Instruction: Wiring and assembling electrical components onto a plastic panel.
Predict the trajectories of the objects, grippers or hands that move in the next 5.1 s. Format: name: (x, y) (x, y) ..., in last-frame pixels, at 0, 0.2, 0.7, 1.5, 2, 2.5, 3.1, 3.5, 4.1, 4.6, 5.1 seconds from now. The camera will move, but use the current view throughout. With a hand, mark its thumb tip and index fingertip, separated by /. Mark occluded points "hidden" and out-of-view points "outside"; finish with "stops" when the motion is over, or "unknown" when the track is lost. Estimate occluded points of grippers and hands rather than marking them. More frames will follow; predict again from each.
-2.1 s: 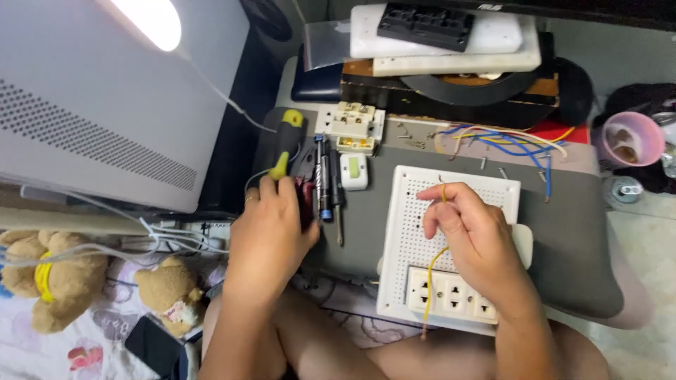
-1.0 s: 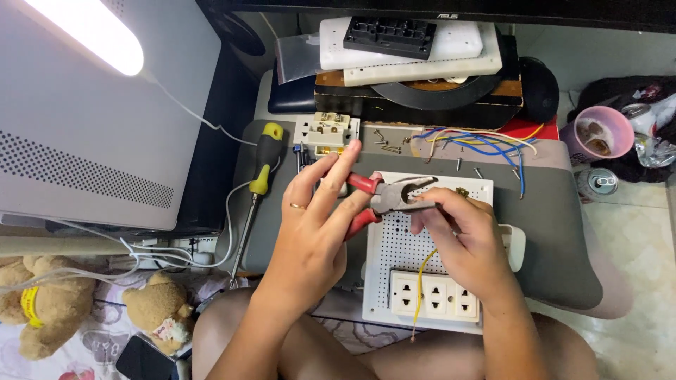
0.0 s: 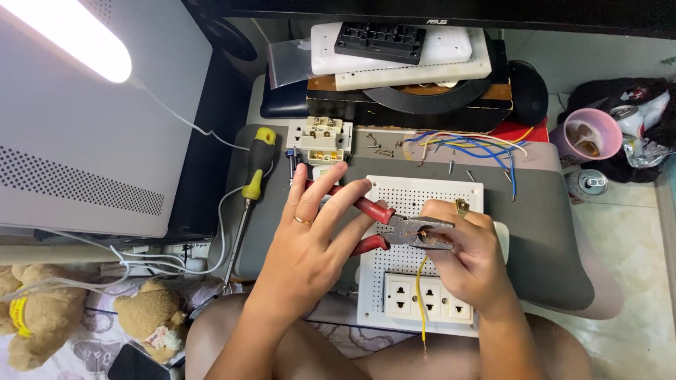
red-handled pliers: (389, 229) (389, 234) (376, 235) (382, 231) (387, 230) (384, 233) (375, 255) (376, 259) (377, 232) (375, 226) (322, 187)
white switch with yellow wires: (500, 243) (501, 241) (498, 238) (505, 237) (507, 239) (502, 236) (490, 233) (481, 225) (477, 217) (486, 221) (480, 223)
left hand: (383, 235)/(374, 215) (376, 234)/(367, 222) (368, 224)/(348, 214) (374, 236)/(349, 238) (386, 247)/(363, 261) (377, 231)/(375, 208) (352, 225)/(369, 207) (366, 234)/(353, 234) (369, 219)/(339, 228) (359, 212)/(346, 211) (313, 197)/(293, 171)
right hand: (424, 239)/(419, 234) (427, 244)/(410, 225) (418, 238)/(411, 227) (430, 221)/(441, 248) (432, 218)/(430, 231) (426, 230)/(422, 229) (423, 264)/(414, 265) (413, 284)/(406, 267) (386, 260)/(398, 219) (397, 226)/(401, 223) (407, 155)/(408, 153)

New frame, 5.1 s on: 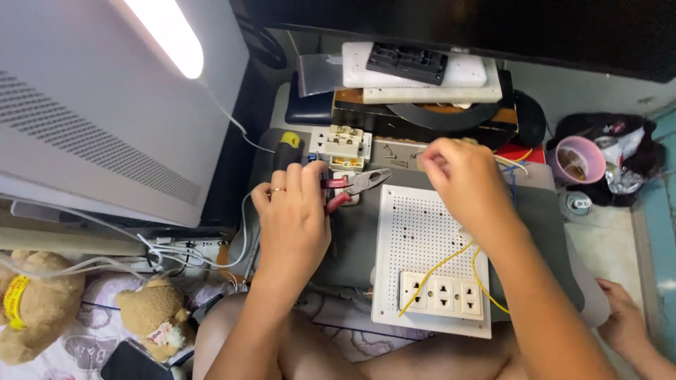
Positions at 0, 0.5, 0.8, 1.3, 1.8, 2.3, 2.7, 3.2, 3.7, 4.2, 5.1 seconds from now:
red-handled pliers: (348, 188) (334, 182) (344, 185) (354, 192) (363, 203) (395, 226) (403, 231) (408, 247) (402, 257) stops
white switch with yellow wires: (489, 228) (483, 230) (480, 232) (480, 232) (475, 219) (484, 212) (486, 218) (486, 221) stops
left hand: (337, 197)/(322, 171) (325, 186)/(309, 175) (334, 190)/(322, 178) (347, 195)/(327, 190) (349, 217)/(333, 210) (385, 225)/(372, 219) (381, 225)/(383, 214) (368, 217)/(377, 224) (395, 235)/(398, 207) (398, 236)/(370, 240) (394, 243)/(374, 245)
right hand: (424, 163)/(425, 162) (424, 200)/(414, 192) (424, 323)/(413, 295) (520, 334)/(526, 305) (460, 251)/(461, 241) (459, 240)/(457, 207) (451, 246)/(455, 223) (450, 269)/(450, 246) (445, 275)/(443, 255) (440, 278)/(436, 256) (444, 270)/(441, 251)

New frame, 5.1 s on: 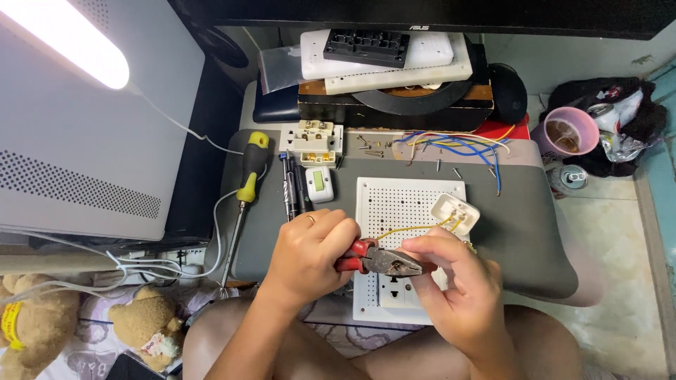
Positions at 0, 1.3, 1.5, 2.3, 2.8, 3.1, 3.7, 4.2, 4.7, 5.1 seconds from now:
red-handled pliers: (367, 258) (363, 267) (364, 267) (361, 272) (357, 241) (355, 226) (367, 231) (310, 205) (306, 213) (310, 204)
white switch with yellow wires: (454, 214) (454, 239) (452, 234) (424, 215) (439, 227) (438, 217) (429, 216) (422, 223) stops
left hand: (360, 241)/(343, 244) (343, 228)/(359, 213) (339, 235)/(362, 208) (368, 249)/(330, 253) (321, 251)/(324, 245) (349, 227)/(329, 225) (342, 223)/(343, 218) (305, 200)/(327, 233) (299, 213)/(332, 249) (312, 216)/(313, 220)
right hand: (412, 266)/(408, 246) (400, 275)/(397, 283) (399, 283)/(396, 285) (404, 282)/(395, 288) (436, 257)/(422, 264) (411, 249)/(419, 219) (426, 236)/(427, 241) (392, 156)/(393, 157) (424, 159)/(413, 159) (452, 230)/(418, 215)

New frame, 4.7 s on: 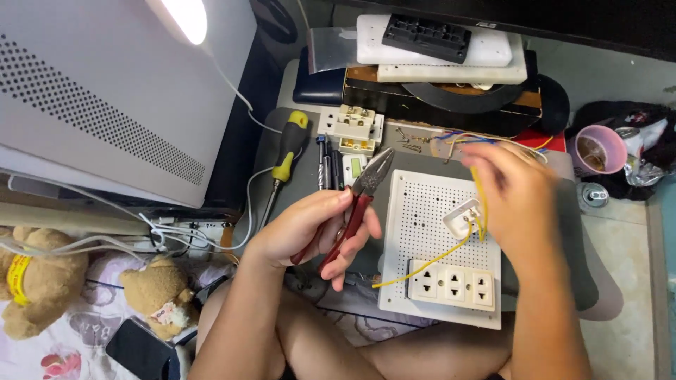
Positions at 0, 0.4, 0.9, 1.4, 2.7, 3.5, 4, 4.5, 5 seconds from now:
red-handled pliers: (358, 196) (357, 189) (315, 167) (311, 172) stops
white switch with yellow wires: (464, 218) (464, 222) (466, 217) (493, 228) (478, 221) (554, 208) (536, 207) (511, 214) (498, 216)
left hand: (351, 196)/(378, 236) (359, 200)/(355, 205) (300, 174)/(300, 164) (338, 176)/(347, 155) (433, 237)/(444, 211) (421, 212)/(421, 206) (420, 208)/(417, 208) (420, 212)/(420, 213) (421, 216)/(427, 213)
right hand: (476, 157)/(463, 156) (492, 231)/(461, 212) (460, 232)/(458, 222) (486, 243)/(507, 211) (453, 242)/(482, 191) (562, 236)/(544, 178) (531, 237)/(544, 182) (475, 237)/(526, 188) (487, 251)/(501, 187)

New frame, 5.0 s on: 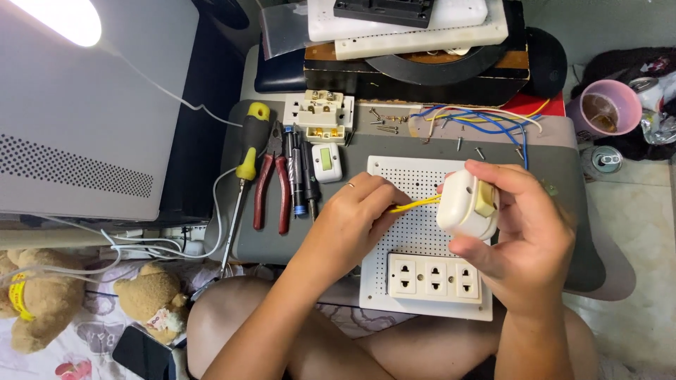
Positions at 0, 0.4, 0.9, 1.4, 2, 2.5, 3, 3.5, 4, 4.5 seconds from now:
white switch with yellow wires: (469, 205) (471, 204) (467, 204) (457, 229) (448, 250) (450, 278) (451, 284) (433, 284) (483, 317) (513, 344)
white perforated panel with socket strip: (427, 236) (427, 236) (427, 236) (425, 237) (425, 234) (435, 233) (439, 234) (435, 233) (443, 236) (435, 264)
left hand: (395, 207)/(400, 204) (384, 210)/(409, 175) (377, 213)/(409, 174) (380, 209)/(409, 171) (386, 213)/(419, 179) (384, 242)/(398, 209) (399, 222)/(376, 231) (389, 211)/(392, 216) (376, 204)/(384, 188) (396, 231)/(409, 244)
right hand: (456, 247)/(475, 170) (455, 249)/(480, 169) (445, 226)/(480, 176) (423, 237)/(479, 205) (427, 275)/(465, 223) (427, 297)/(447, 257) (427, 303)/(452, 264) (379, 303)/(427, 266) (416, 333)/(492, 281) outside/(520, 301)

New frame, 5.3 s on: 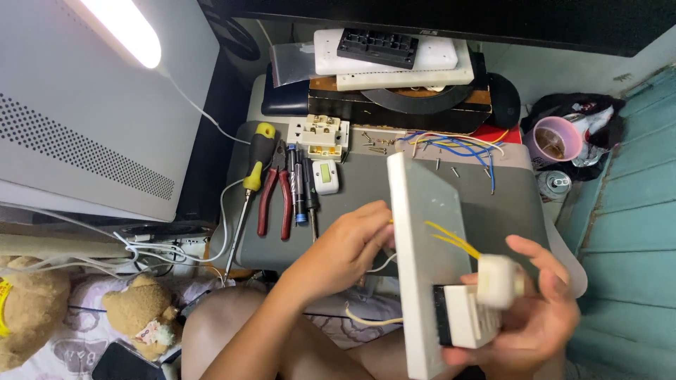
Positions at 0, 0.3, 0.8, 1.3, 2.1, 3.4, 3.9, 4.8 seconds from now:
white switch with yellow wires: (500, 282) (491, 234) (445, 223) (398, 246) (439, 241) (400, 225) (391, 227) (394, 220)
white perforated panel with socket strip: (435, 262) (459, 254) (452, 256) (410, 249) (416, 253) (424, 231) (417, 236) (418, 235)
left hand: (394, 226)/(391, 245) (380, 222)/(370, 241) (389, 246)/(396, 193) (388, 238)/(403, 225) (390, 238)/(402, 238) (398, 245)/(406, 202) (386, 250)/(399, 210) (397, 240)/(406, 200)
right hand: (446, 361)/(557, 275) (451, 356)/(566, 291) (441, 360)/(547, 300) (403, 337)/(437, 280) (447, 244)/(435, 244) (389, 241)/(419, 259) (452, 216)/(482, 181) (450, 208)/(477, 175)

